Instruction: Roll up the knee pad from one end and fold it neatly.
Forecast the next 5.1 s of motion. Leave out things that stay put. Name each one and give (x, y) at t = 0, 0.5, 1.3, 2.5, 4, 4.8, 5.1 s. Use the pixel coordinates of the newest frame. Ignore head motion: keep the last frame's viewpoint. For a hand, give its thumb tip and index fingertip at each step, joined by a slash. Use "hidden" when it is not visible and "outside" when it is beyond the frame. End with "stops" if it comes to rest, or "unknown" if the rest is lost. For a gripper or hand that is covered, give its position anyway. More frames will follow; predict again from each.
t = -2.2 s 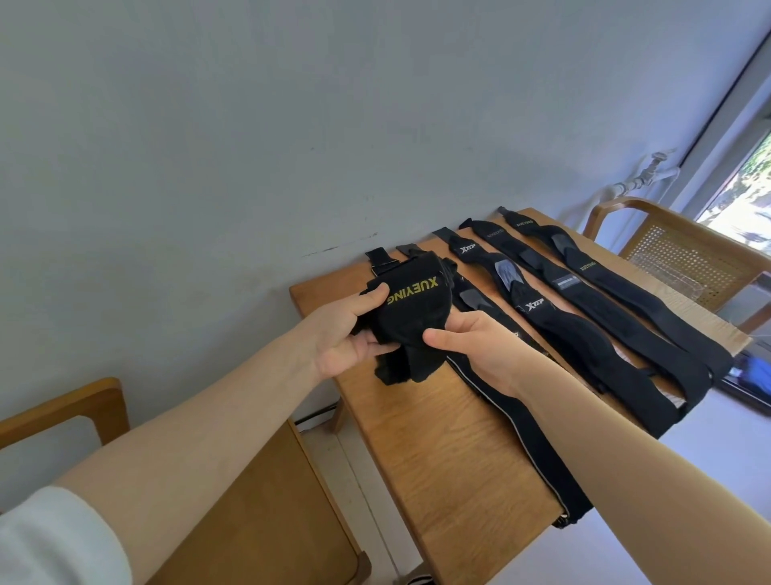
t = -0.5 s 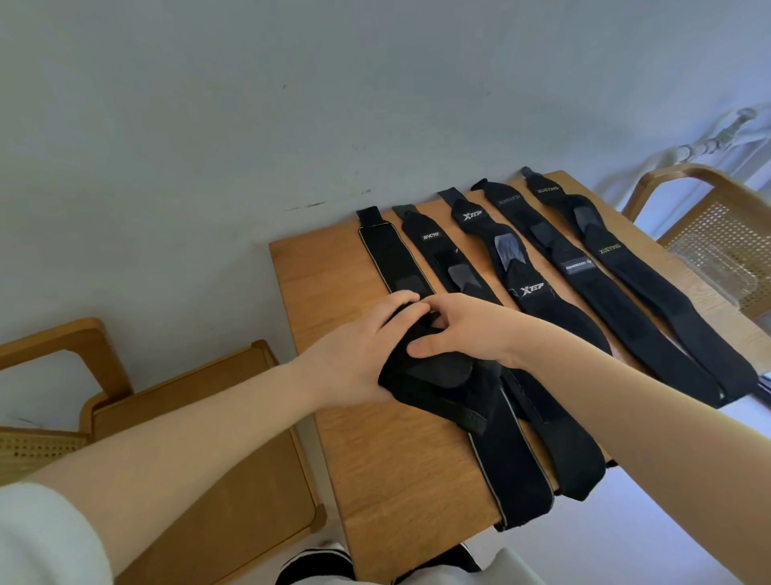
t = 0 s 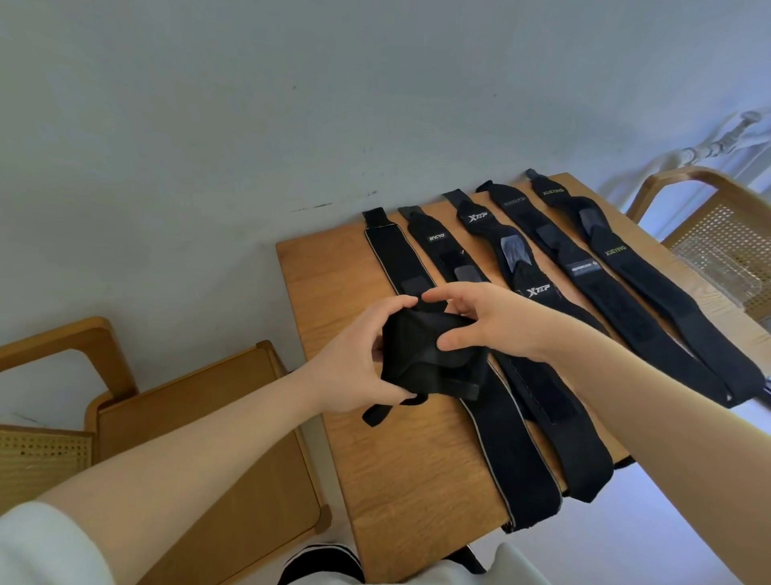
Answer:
black knee pad bundle with yellow XUEYING logo: (428, 356) (413, 326) (395, 323) (411, 345) (419, 367) (353, 377) (362, 384)
left hand: (422, 394)/(422, 302) (368, 317)/(365, 279) (371, 330)/(379, 322) (404, 342)/(416, 329) (415, 371)/(412, 341) (369, 363)/(354, 352) (364, 385)/(351, 361)
right hand: (433, 342)/(415, 293) (420, 304)/(414, 302) (409, 340)/(400, 274) (434, 336)/(411, 299) (441, 354)/(420, 352) (355, 383)/(359, 354) (386, 373)/(383, 369)

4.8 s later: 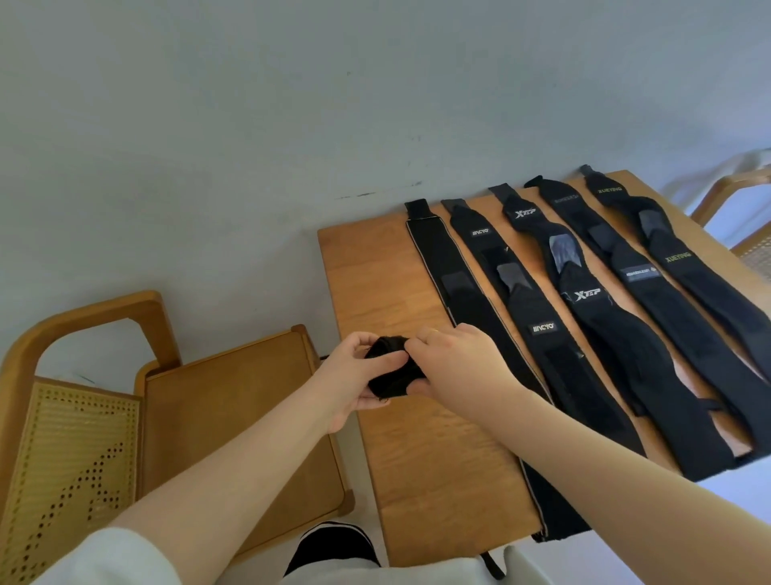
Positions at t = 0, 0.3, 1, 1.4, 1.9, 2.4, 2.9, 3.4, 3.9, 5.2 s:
black knee pad bundle with yellow XUEYING logo: (392, 368) (401, 375) (403, 413) (409, 410) (408, 347) (426, 277) (383, 229) (376, 236) stops
black knee wrap with white edging: (476, 316) (476, 316) (476, 316) (476, 316) (476, 316) (476, 316) (476, 316) (476, 316) (476, 316) (596, 376)
left hand: (409, 355)/(393, 343) (402, 377)/(390, 352) (384, 418)/(401, 388) (401, 396)/(405, 379) (388, 315)/(405, 344) (418, 273)/(409, 272) (383, 230)/(372, 240) (395, 280)/(391, 285) (518, 406)/(504, 375) (556, 480)/(547, 456)
right hand: (394, 374)/(398, 345) (425, 366)/(423, 363) (398, 401)/(395, 391) (397, 389)/(418, 363) (407, 350)/(417, 320) (435, 254)/(427, 268) (400, 229)/(400, 217) (492, 304)/(485, 293) (512, 390)/(508, 354) (567, 465)/(555, 448)

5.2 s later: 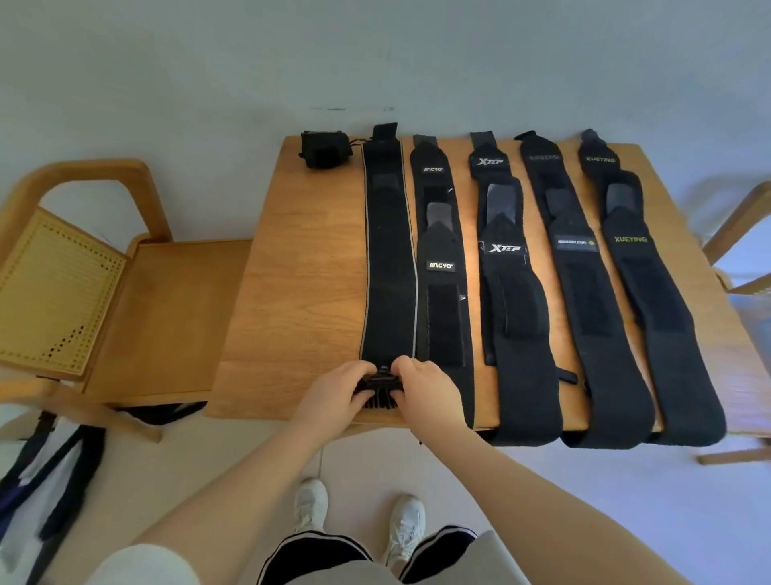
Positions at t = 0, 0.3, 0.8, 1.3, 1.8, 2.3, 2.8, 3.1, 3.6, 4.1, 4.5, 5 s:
black knee wrap with white edging: (389, 277) (389, 280) (389, 268) (387, 267) (387, 267) (387, 264) (383, 257) (384, 257) (383, 259) (382, 250) (379, 238) (378, 235)
left hand: (374, 386)/(379, 368) (373, 386)/(374, 376) (374, 383)/(380, 373) (380, 392)/(379, 370) (372, 372)/(379, 362) (350, 408)/(366, 389) (378, 363)/(387, 346) (372, 356)/(380, 343) (374, 386)/(372, 370) (377, 367)/(370, 347) (374, 333)/(374, 319) (374, 328)/(385, 304)
right hand: (391, 379)/(390, 363) (395, 425)/(392, 405) (401, 380)/(400, 373) (414, 415)/(400, 389) (398, 376)/(399, 367) (395, 403)/(398, 384) (390, 361)/(396, 356) (392, 374)/(387, 349) (389, 362)/(387, 354) (381, 350)/(381, 340) (378, 342)/(379, 329) (385, 322)/(388, 314)

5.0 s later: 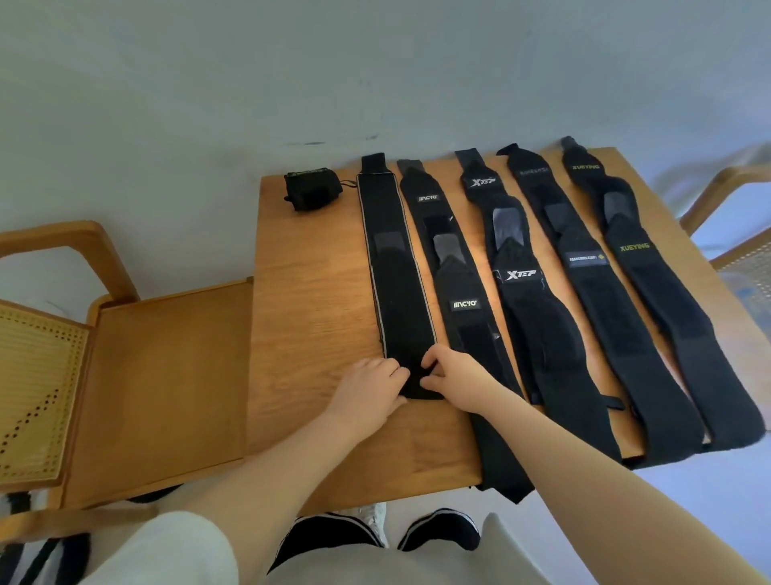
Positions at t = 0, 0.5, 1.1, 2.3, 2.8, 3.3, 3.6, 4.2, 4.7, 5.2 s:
black knee wrap with white edging: (396, 283) (392, 273) (394, 265) (391, 267) (389, 266) (388, 265) (383, 278) (386, 270) (387, 254) (393, 250)
left hand: (411, 387)/(415, 357) (404, 349)/(406, 337) (396, 329)/(401, 313) (380, 341)/(392, 335) (388, 333)/(387, 319) (387, 320)/(392, 315) (393, 348)/(391, 326) (386, 306)/(383, 310) (385, 295)/(378, 287) (391, 288)/(388, 266)
right hand: (419, 377)/(418, 365) (407, 358)/(409, 338) (405, 344)/(401, 319) (403, 324)/(400, 322) (401, 346)/(398, 323) (415, 365)/(408, 331) (401, 351)/(396, 328) (396, 340)/(395, 314) (391, 292)/(394, 279) (393, 287)/(396, 273)

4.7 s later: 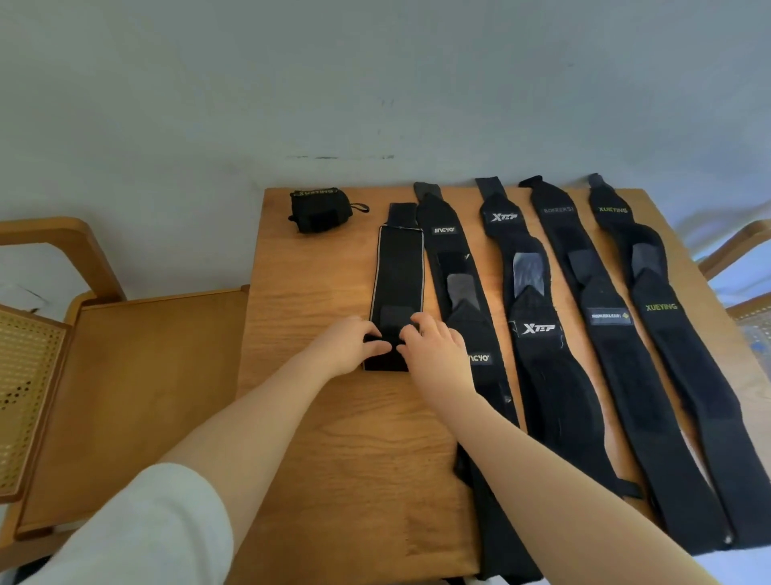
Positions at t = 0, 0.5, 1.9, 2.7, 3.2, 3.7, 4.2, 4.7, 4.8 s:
black knee wrap with white edging: (396, 296) (403, 290) (390, 277) (346, 371) (341, 409) (340, 402) (346, 401) (353, 394) (353, 399)
left hand: (390, 342)/(382, 329) (398, 335)/(396, 307) (385, 291)/(360, 279) (343, 399)/(349, 332) (319, 399)/(361, 361) (331, 431)/(341, 357) (345, 412)/(334, 378) (345, 403)/(340, 382) (347, 403)/(342, 382)
right hand: (397, 341)/(401, 324) (400, 332)/(403, 315) (391, 319)/(389, 283) (333, 367)/(349, 382) (351, 401)/(371, 383) (347, 403)/(352, 402) (355, 413)/(362, 412) (383, 442)/(356, 411) (386, 428)/(360, 408)

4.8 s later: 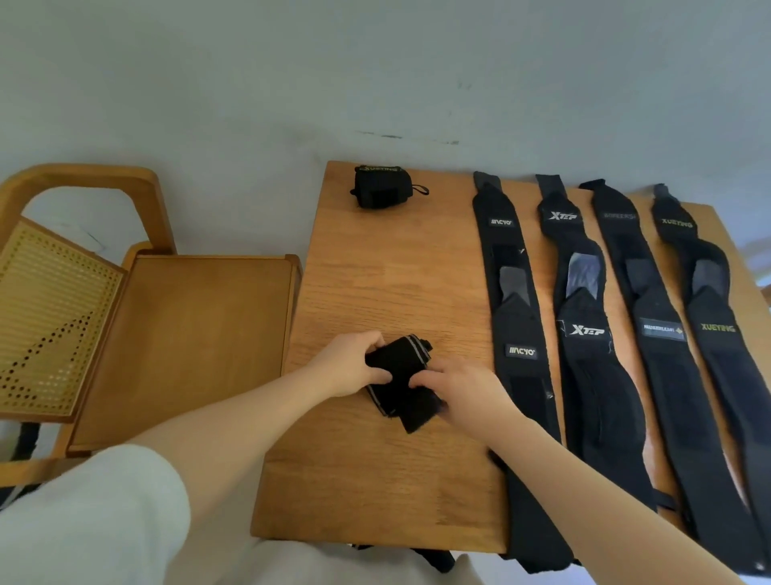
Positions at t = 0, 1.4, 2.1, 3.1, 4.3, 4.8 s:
black knee wrap with white edging: (400, 372) (388, 349) (380, 365) (461, 277) (436, 186) (432, 201)
left hand: (395, 374)/(390, 354) (393, 355)/(389, 327) (396, 363)/(367, 318) (463, 295)/(456, 232) (391, 207)/(396, 162) (466, 355)/(480, 333)
right hand: (429, 403)/(405, 380) (401, 353)/(397, 329) (393, 351)/(375, 331) (476, 293)/(462, 270) (453, 202)/(464, 175) (519, 391)/(554, 359)

